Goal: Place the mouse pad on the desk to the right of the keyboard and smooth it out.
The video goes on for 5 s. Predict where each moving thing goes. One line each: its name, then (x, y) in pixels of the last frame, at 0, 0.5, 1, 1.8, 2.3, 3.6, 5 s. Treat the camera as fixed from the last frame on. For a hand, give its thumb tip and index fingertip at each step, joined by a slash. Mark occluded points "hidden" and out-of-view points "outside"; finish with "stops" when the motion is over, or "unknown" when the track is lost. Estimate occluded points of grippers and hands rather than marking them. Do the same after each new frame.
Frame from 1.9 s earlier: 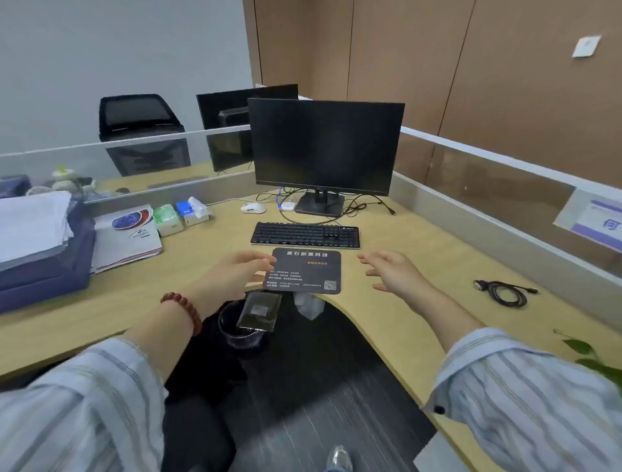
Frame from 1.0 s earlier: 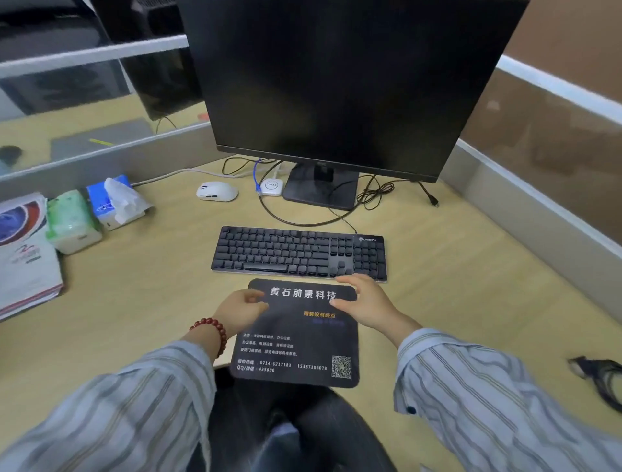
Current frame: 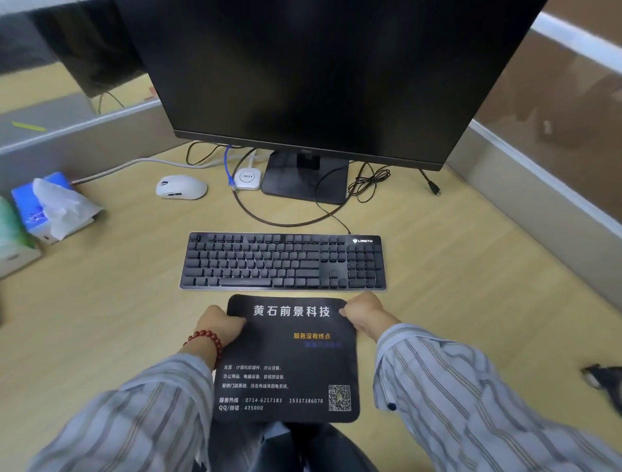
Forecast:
black printed mouse pad: (288, 355) (335, 342) (435, 311) (443, 286) (447, 286) (437, 279) (459, 283)
left hand: (243, 319)/(225, 320) (286, 299)/(285, 294) (399, 266)/(393, 267) (402, 244)/(393, 247) (418, 241)/(415, 217) (450, 283)/(445, 257) (442, 294)/(427, 264)
right hand: (343, 311)/(348, 314) (399, 300)/(401, 305) (506, 275)/(505, 290) (492, 238)/(494, 240) (485, 230)/(488, 219) (464, 281)/(457, 258) (528, 274)/(531, 247)

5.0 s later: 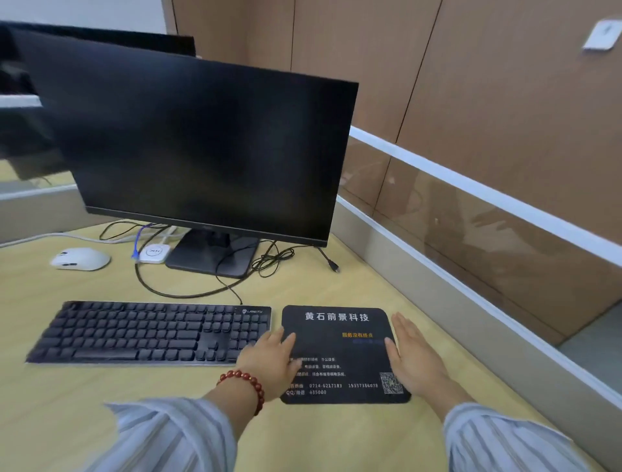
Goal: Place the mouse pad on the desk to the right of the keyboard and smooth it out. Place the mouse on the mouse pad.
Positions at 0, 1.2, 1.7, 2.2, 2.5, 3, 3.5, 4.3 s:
white computer mouse: (81, 259) (81, 259) (81, 259) (80, 258) (89, 266) (33, 228) (194, 250) (350, 345)
left hand: (300, 355)/(295, 327) outside outside outside/(5, 237) (6, 224)/(20, 229) (3, 201)/(12, 200) (176, 232)/(172, 238) (344, 333)/(339, 334)
right hand: (388, 335)/(394, 310) outside (31, 224)/(39, 227) (63, 253)/(82, 242) (75, 267)/(87, 252) (5, 219)/(32, 221) (166, 245)/(204, 246) (338, 338)/(364, 334)

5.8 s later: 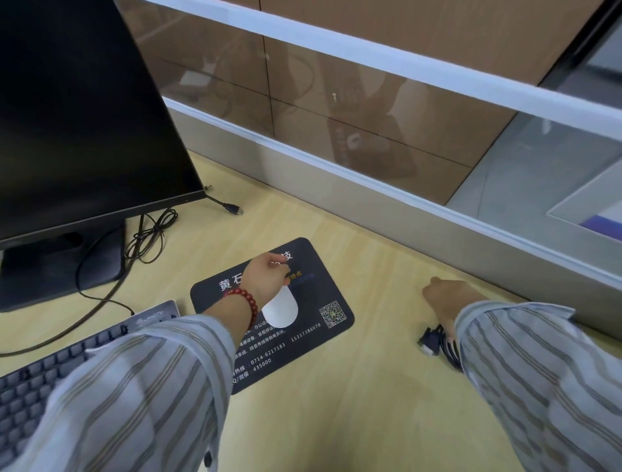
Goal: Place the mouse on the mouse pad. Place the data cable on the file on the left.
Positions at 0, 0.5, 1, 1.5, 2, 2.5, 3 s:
coiled black data cable: (447, 347) (478, 346) (471, 319) (500, 238) hidden hidden hidden
left hand: (284, 266)/(287, 261) (383, 279)/(382, 276) (430, 318)/(414, 287) (426, 221)/(438, 224) outside unknown
right hand: (449, 319)/(438, 299) (446, 326)/(458, 321) (457, 322)/(468, 316) (450, 219)/(456, 228) unknown

